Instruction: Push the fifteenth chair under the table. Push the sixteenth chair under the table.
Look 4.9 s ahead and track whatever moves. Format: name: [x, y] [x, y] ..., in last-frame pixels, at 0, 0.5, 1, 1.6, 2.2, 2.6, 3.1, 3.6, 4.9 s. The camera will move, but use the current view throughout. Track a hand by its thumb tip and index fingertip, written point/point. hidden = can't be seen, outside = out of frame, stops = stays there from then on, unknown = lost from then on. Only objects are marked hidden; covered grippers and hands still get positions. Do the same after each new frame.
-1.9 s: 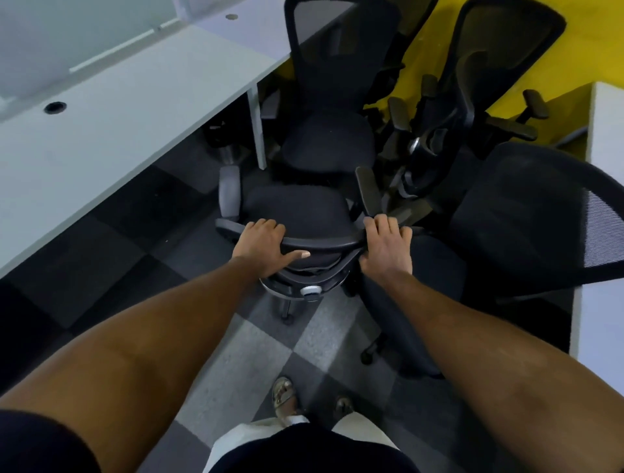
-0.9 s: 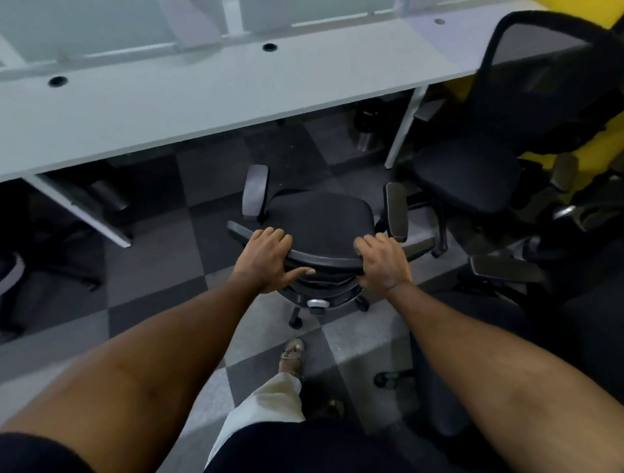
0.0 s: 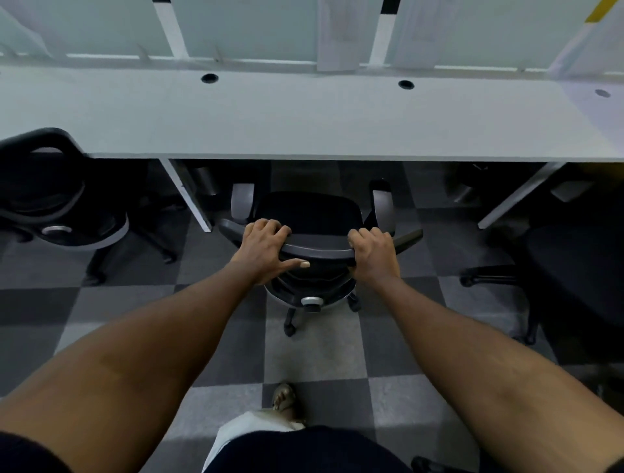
black mesh office chair: [312, 244] [292, 217] [280, 202] [270, 194] [280, 192] [295, 163] [295, 163] [295, 163] hidden
left hand: [306, 259]/[286, 231] [277, 201]/[260, 175] [268, 159]/[249, 139] [247, 143]/[235, 124] [254, 145]/[247, 118] [311, 167]/[316, 137] [405, 198]/[417, 168] [534, 249]/[550, 219] outside
right hand: [354, 262]/[355, 248] [301, 206]/[319, 192] [289, 163]/[304, 150] [267, 149]/[284, 132] [283, 158]/[302, 132] [338, 187]/[364, 164] [430, 228]/[468, 215] [554, 288]/[606, 287] outside

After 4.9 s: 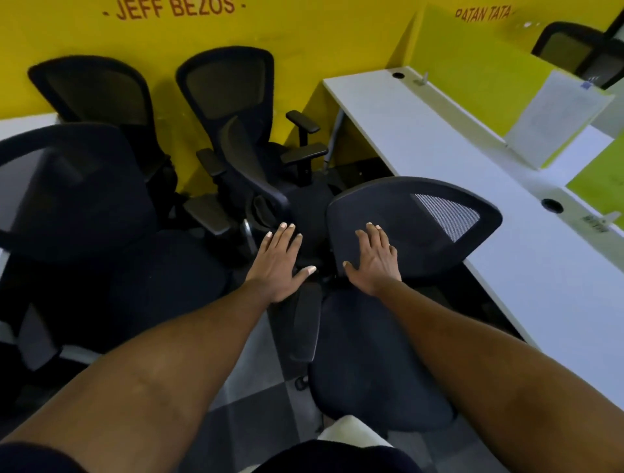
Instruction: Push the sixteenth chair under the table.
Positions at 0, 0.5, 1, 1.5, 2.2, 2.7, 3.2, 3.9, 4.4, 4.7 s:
black mesh office chair: [385, 302] [383, 280] [380, 290] [367, 299] [368, 334] [361, 345] [376, 359] [385, 419] outside outside
left hand: [312, 264]/[296, 232] [346, 197]/[337, 189] [336, 206]/[333, 208] [316, 246]/[313, 245] [331, 334]/[318, 339] [300, 343]/[295, 332] [327, 361]/[346, 341] outside outside outside
right hand: [346, 262]/[361, 231] [374, 233]/[391, 211] [372, 247]/[389, 226] [348, 295]/[370, 266] [369, 350]/[398, 325] [328, 374]/[347, 345] [379, 419]/[383, 403] outside outside outside

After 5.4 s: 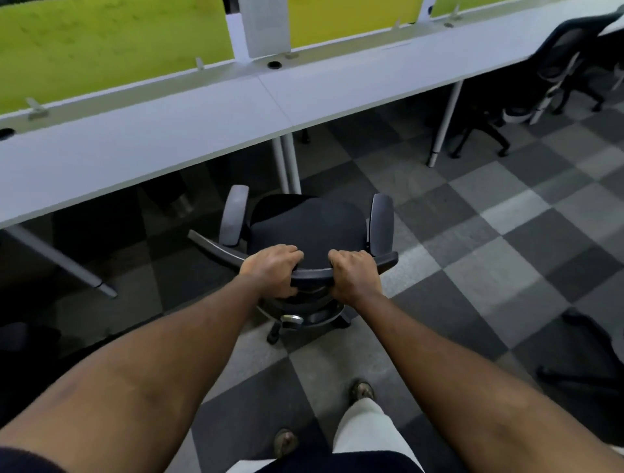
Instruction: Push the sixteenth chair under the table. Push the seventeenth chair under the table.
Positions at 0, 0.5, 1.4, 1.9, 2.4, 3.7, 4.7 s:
black mesh office chair: [310, 258] [358, 217] [432, 141] [434, 100] [453, 74] [465, 56] [414, 50]
left hand: [299, 287]/[296, 272] [338, 244]/[333, 228] [416, 172]/[411, 158] [437, 128]/[429, 118] [457, 97]/[448, 88] [451, 73]/[436, 62] [298, 124]/[264, 115]
right hand: [335, 282]/[337, 272] [368, 247]/[369, 239] [441, 181]/[440, 161] [455, 134]/[453, 119] [473, 97]/[470, 86] [458, 77]/[447, 56] [307, 122]/[284, 95]

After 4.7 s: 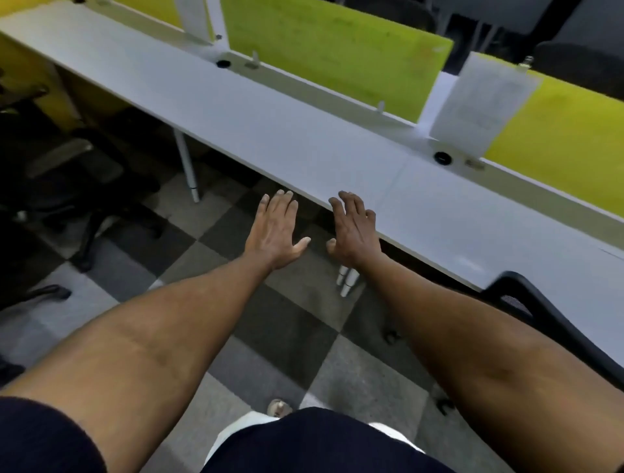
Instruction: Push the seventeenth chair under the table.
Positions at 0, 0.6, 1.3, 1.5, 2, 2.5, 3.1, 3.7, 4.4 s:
left hand: [304, 235]/[285, 198] [136, 210]/[98, 181] outside outside outside outside outside outside outside
right hand: [325, 242]/[329, 200] [162, 198]/[153, 160] [19, 171]/outside outside outside outside outside outside outside

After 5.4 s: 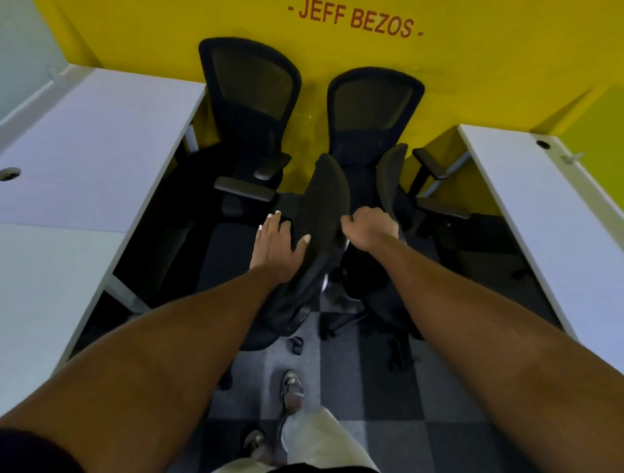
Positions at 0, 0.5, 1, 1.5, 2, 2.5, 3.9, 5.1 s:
black mesh office chair: [293, 263] [271, 281] [274, 294] [284, 341] [306, 460] outside outside outside
left hand: [309, 236]/[288, 223] [296, 297]/[276, 282] [280, 332]/[278, 322] [292, 400]/[290, 393] outside outside outside outside
right hand: [346, 218]/[359, 232] [330, 279]/[317, 252] [325, 308]/[327, 284] [343, 368]/[346, 345] outside outside outside/[133, 472] [69, 421]/[33, 413]

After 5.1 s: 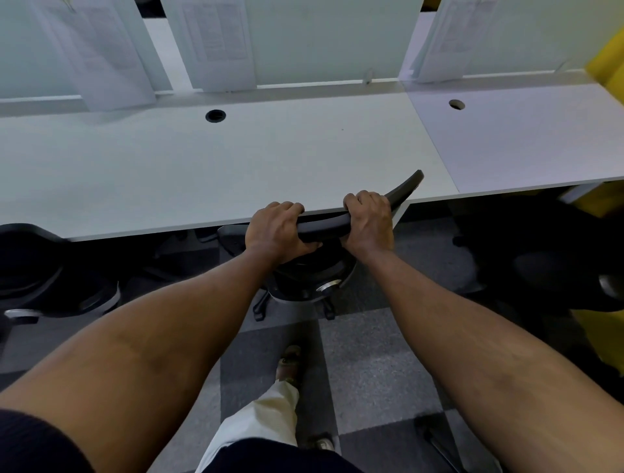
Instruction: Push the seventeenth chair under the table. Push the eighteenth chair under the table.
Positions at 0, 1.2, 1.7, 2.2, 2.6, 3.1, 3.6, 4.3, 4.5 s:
black mesh office chair: [314, 249] [384, 226] [384, 226] hidden hidden hidden hidden hidden hidden
left hand: [322, 240]/[298, 215] [528, 331]/[559, 283] [614, 394]/outside outside outside outside outside outside outside
right hand: [347, 232]/[350, 211] [557, 378]/[616, 359] outside outside outside outside outside outside outside

